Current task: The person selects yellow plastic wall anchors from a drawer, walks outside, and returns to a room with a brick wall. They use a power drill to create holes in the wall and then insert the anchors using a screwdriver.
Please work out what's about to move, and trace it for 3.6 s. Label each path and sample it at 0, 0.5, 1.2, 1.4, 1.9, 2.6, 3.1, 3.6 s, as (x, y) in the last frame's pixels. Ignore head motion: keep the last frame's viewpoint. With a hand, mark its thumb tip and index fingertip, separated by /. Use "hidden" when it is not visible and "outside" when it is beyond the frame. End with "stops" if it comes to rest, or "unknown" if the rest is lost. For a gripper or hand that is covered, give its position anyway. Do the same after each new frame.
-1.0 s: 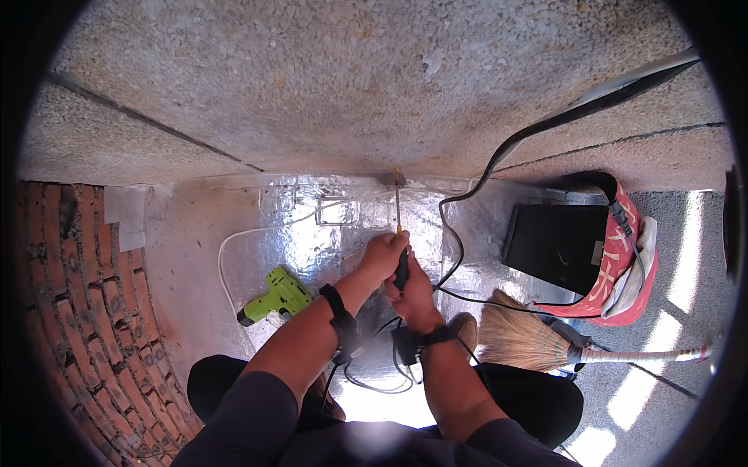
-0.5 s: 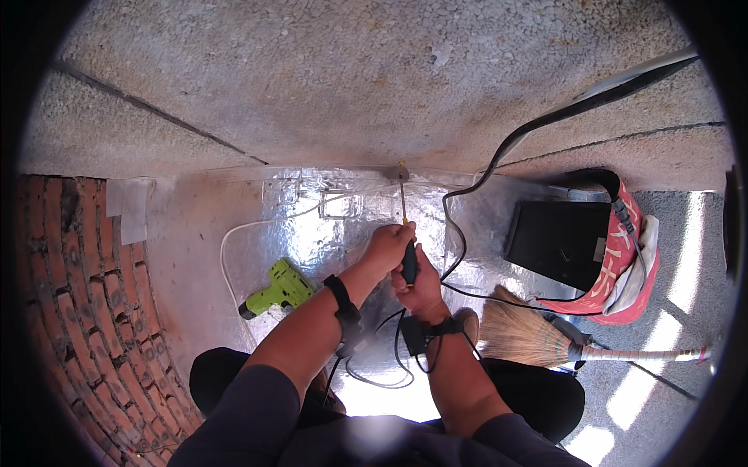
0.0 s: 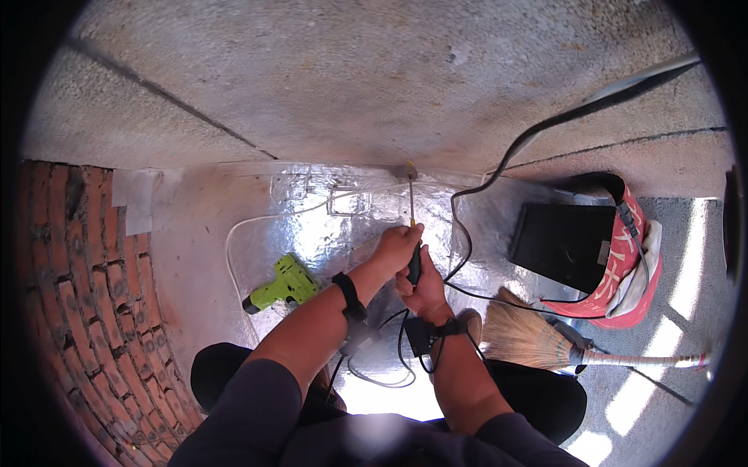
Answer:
black and yellow screwdriver: (413, 225) (350, 221) (116, 286) (143, 298) (206, 279) (214, 282) (225, 288) (229, 289)
long metal screw: hidden hidden (366, 234) (347, 229) (281, 211) (276, 220) (264, 218) (263, 208)
left hand: (421, 228)/(418, 245) (356, 242)/(349, 240) (123, 315)/(121, 304) (143, 321)/(136, 305) (188, 305)/(189, 289) (196, 305)/(199, 290) (200, 308)/(212, 296) (207, 308)/(220, 297)
right hand: (423, 249)/(406, 262) (376, 241)/(374, 235) (377, 237)/(378, 235) (353, 237)/(354, 232) (298, 203)/(294, 202) (290, 210)/(287, 209) (273, 206)/(266, 207) (262, 213)/(258, 216)

